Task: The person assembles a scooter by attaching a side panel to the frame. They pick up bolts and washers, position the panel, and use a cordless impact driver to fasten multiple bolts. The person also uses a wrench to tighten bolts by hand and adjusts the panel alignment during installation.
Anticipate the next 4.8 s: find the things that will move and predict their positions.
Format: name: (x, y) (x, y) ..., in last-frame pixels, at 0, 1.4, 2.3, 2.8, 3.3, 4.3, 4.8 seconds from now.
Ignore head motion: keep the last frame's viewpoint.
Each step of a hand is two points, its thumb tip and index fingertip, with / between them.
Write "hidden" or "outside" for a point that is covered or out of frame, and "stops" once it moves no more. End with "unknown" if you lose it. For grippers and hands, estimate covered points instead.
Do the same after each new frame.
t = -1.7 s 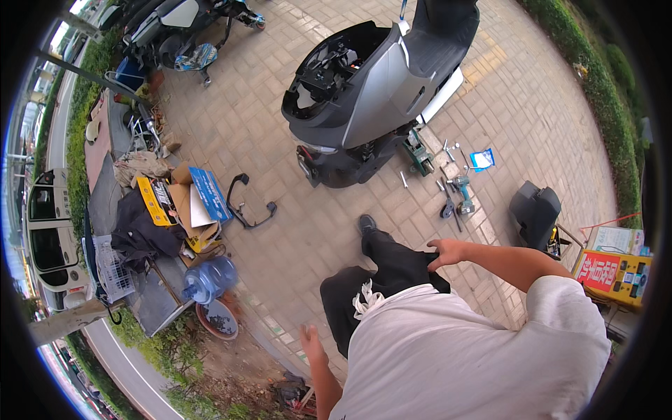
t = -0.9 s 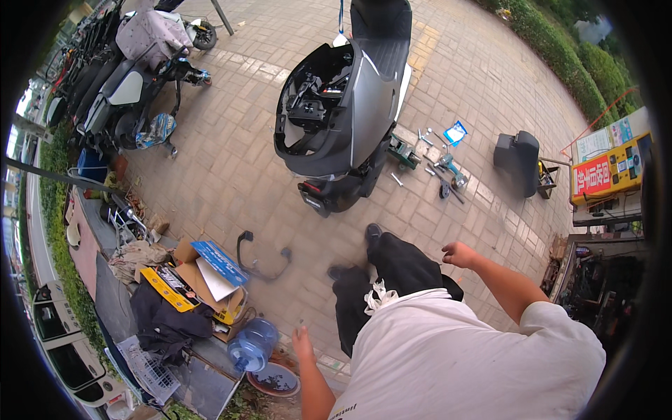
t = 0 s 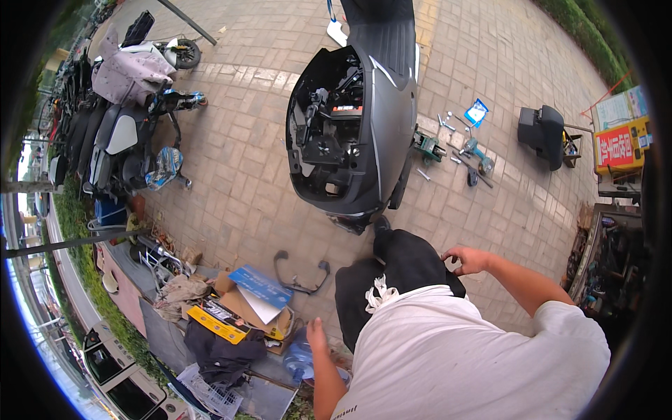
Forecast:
left hand: (318, 319)/(314, 318) (249, 243)/(249, 245) (251, 232)/(251, 237) (235, 214)/(236, 221) (252, 187)/(251, 191) (374, 113)/(343, 104) (349, 115)/(321, 108)
right hand: (454, 274)/(445, 261) (418, 328)/(420, 325) (368, 180)/(393, 178) (373, 170)/(399, 172) (382, 206)/(394, 212) (466, 241)/(470, 244) (468, 189)/(477, 191)

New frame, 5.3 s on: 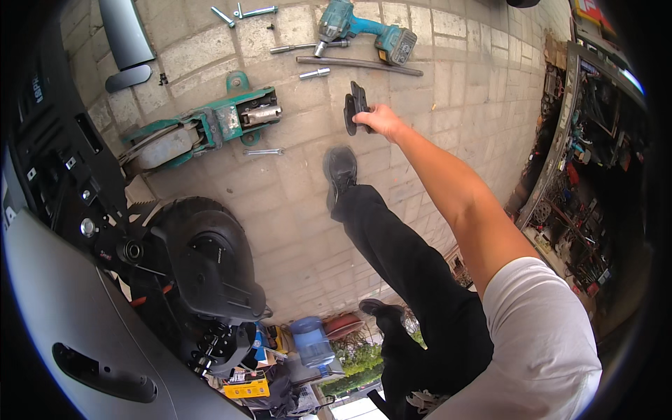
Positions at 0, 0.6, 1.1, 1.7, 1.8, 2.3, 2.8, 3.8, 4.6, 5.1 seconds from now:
black metal mounting bracket: (357, 109) hidden outside outside outside (119, 410) (148, 409) outside (378, 195) (350, 175)
long steel socket extension wrench: (304, 46) (304, 46) (304, 46) (304, 46) (304, 46) (304, 46) (304, 46) (304, 46) (304, 46) (283, 50)

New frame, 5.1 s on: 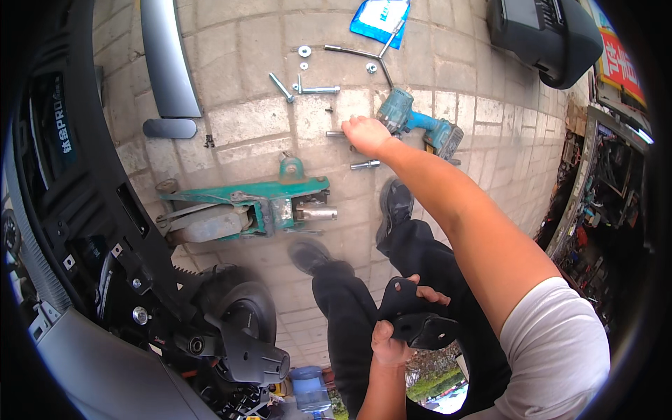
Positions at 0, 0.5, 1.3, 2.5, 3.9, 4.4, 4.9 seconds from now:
black metal mounting bracket: (415, 318) (391, 317) (413, 316) (414, 312) stops
long steel socket extension wrench: (338, 133) (395, 254) (372, 294) (377, 290) (375, 292) (376, 294) (382, 292)
small silver bolt with nut: (299, 82) (299, 82) (299, 82) (333, 94) hidden hidden hidden
left hand: (375, 322)/(418, 278) (359, 323)/(394, 292) (385, 316)/(417, 293) (386, 308)/(416, 286) (390, 307)/(412, 284) (389, 307)/(409, 285) (395, 305)/(413, 286)
right hand: (355, 135)/(352, 129) (385, 254)/(377, 243) (308, 68)/(313, 62) (323, 85)/(330, 93) (345, 160)/(348, 153) (346, 179)/(352, 179) (336, 147)/(332, 156)

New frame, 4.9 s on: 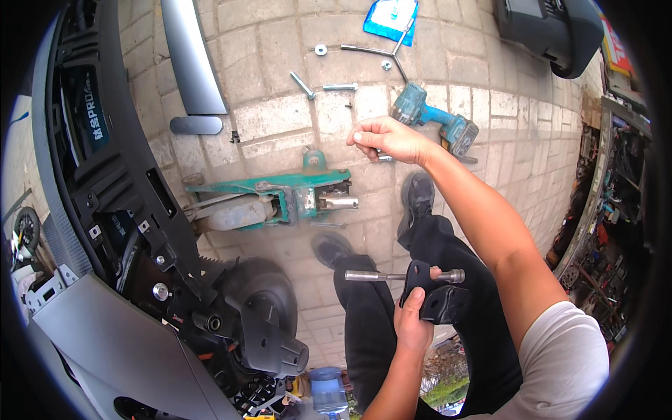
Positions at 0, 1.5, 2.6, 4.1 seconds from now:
black metal mounting bracket: (436, 295) (428, 292) outside outside
long steel socket extension wrench: (401, 276) (392, 275) outside hidden
left hand: (415, 289)/(432, 271) (401, 285)/(417, 269) outside outside
right hand: (355, 137)/(352, 147) (432, 194)/(440, 212) unknown

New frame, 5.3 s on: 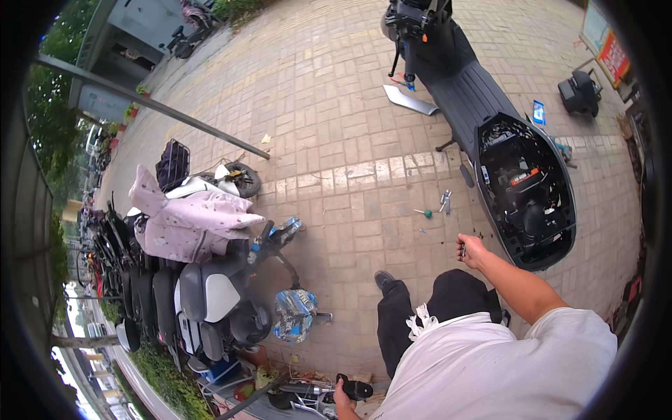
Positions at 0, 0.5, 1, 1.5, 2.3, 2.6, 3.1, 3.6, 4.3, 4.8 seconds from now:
black metal mounting bracket: (355, 387) (311, 212) (451, 134) (435, 159) (436, 166) (429, 165) (436, 174) (443, 184) (443, 184) hidden
long steel socket extension wrench: hidden (307, 187) (455, 129) (438, 161) (440, 172) (433, 177) (433, 181) (447, 193) (447, 193) hidden
small silver bolt with nut: (462, 250) (453, 237) (431, 206) hidden hidden hidden hidden hidden hidden hidden
left hand: (341, 380)/(350, 379) (326, 225)/(323, 237) (419, 164)/(410, 165) (411, 176)/(407, 170) (422, 175)/(417, 178) (417, 172)/(409, 169) (417, 177)/(423, 171) (414, 180)/(414, 172) (576, 205)/(577, 202) (580, 220)/(579, 213)
right hand: (459, 236)/(458, 244) (460, 222)/(456, 228) (441, 201)/(435, 201) (423, 195)/(424, 194) (425, 180)/(421, 178) (427, 184)/(421, 185) (420, 181)/(418, 185) (421, 187)/(418, 188) (460, 321)/(463, 319) (535, 354)/(533, 354)

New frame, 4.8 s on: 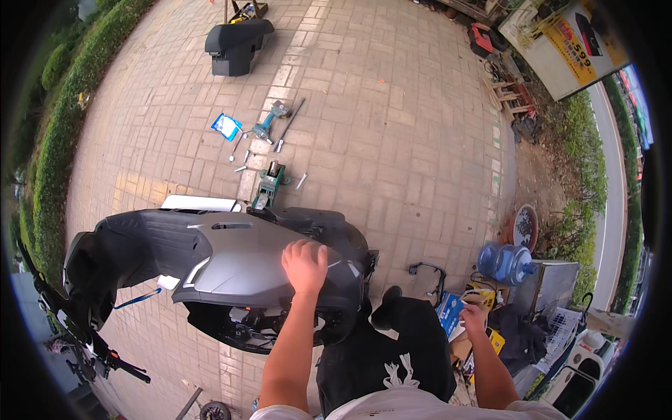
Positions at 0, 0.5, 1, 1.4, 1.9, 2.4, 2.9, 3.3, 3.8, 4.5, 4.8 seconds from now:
teal cordless impact driver: (270, 121) (270, 121) (270, 121) (270, 121) (267, 114) (151, 47) (103, 61) (88, 68) (81, 61) (100, 33) (104, 27)
left hand: (321, 248)/(312, 245) (331, 212)/(328, 218) (303, 155)/(304, 163) (278, 107)/(275, 114) (272, 99)/(273, 107) (140, 57)/(140, 65) (92, 76)/(93, 78) (80, 80)/(81, 80) (75, 71)/(76, 71) (91, 39)/(93, 39) (97, 30)/(99, 29)
right hand: (462, 312)/(462, 308) (500, 202)/(500, 201) (321, 87)/(318, 84) (280, 109)/(273, 108) (271, 109)/(268, 110) (154, 43)/(159, 50) (104, 63)/(104, 68) (86, 69)/(86, 72) (78, 63)/(78, 63) (98, 37)/(99, 35) (104, 30)/(105, 28)

